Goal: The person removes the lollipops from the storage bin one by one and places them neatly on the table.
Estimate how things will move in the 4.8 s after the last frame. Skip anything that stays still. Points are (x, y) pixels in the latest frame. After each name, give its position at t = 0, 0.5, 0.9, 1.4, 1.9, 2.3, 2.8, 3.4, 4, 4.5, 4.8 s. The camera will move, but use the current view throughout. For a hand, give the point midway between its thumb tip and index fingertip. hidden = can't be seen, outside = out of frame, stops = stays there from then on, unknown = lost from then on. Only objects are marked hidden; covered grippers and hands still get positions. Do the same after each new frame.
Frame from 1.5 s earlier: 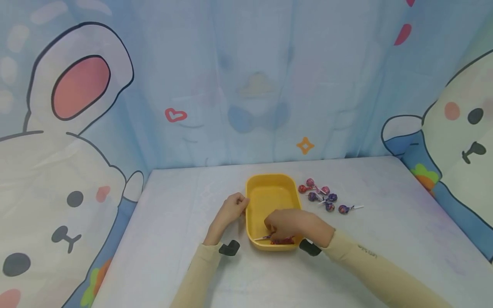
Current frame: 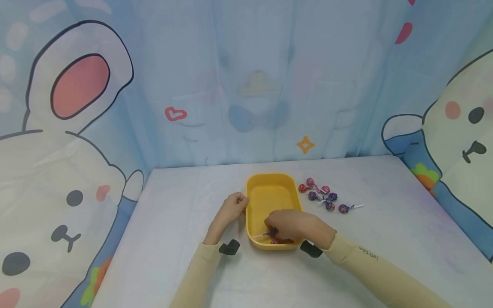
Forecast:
purple lollipop: (272, 232) (272, 221) (278, 212) (289, 207) (302, 201) (313, 197) (333, 195) (342, 198) stops
right hand: (286, 235) (285, 225) (291, 216) (301, 210) (312, 204) (323, 198) (343, 196) (352, 197) (352, 199) (352, 196) (344, 193)

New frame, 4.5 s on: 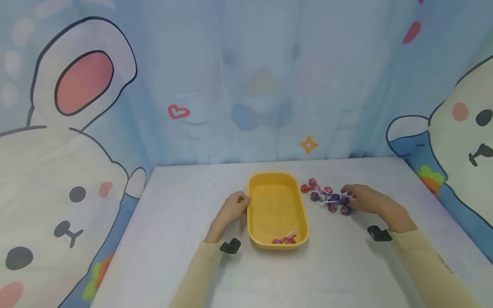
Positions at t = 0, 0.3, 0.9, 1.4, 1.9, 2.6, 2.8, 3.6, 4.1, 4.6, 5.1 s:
red lollipop: (277, 241) (277, 241) (277, 241) (277, 241) (277, 241) (277, 241) (277, 241) (276, 240) (275, 240) (273, 234) (273, 218)
right hand: (354, 198) (347, 194) (336, 193) (324, 193) (311, 200) (290, 223) (289, 230) (288, 241) (289, 241) (284, 235) (284, 219)

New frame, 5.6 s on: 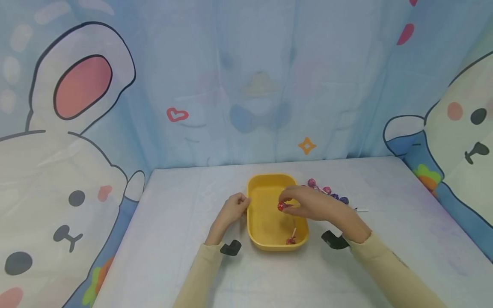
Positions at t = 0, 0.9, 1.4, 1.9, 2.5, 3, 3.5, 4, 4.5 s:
red lollipop: (282, 206) (312, 206) (317, 215) (317, 218) stops
right hand: (294, 209) (323, 207) (327, 215) (327, 217) (325, 211) (318, 207) (304, 213) (299, 231) (302, 238)

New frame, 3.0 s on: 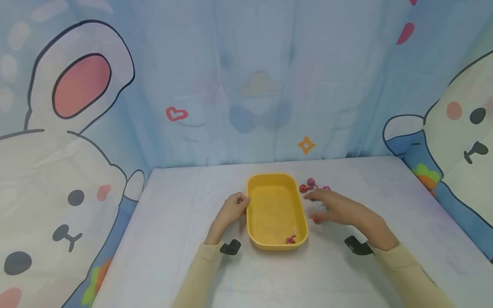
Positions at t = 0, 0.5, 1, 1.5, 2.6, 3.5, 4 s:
pink lollipop: (290, 240) (290, 240) (290, 240) (289, 239) (282, 240) (292, 210) (310, 193)
right hand: (317, 207) (304, 212) (298, 230) (301, 238) (295, 238) (305, 210) (323, 193)

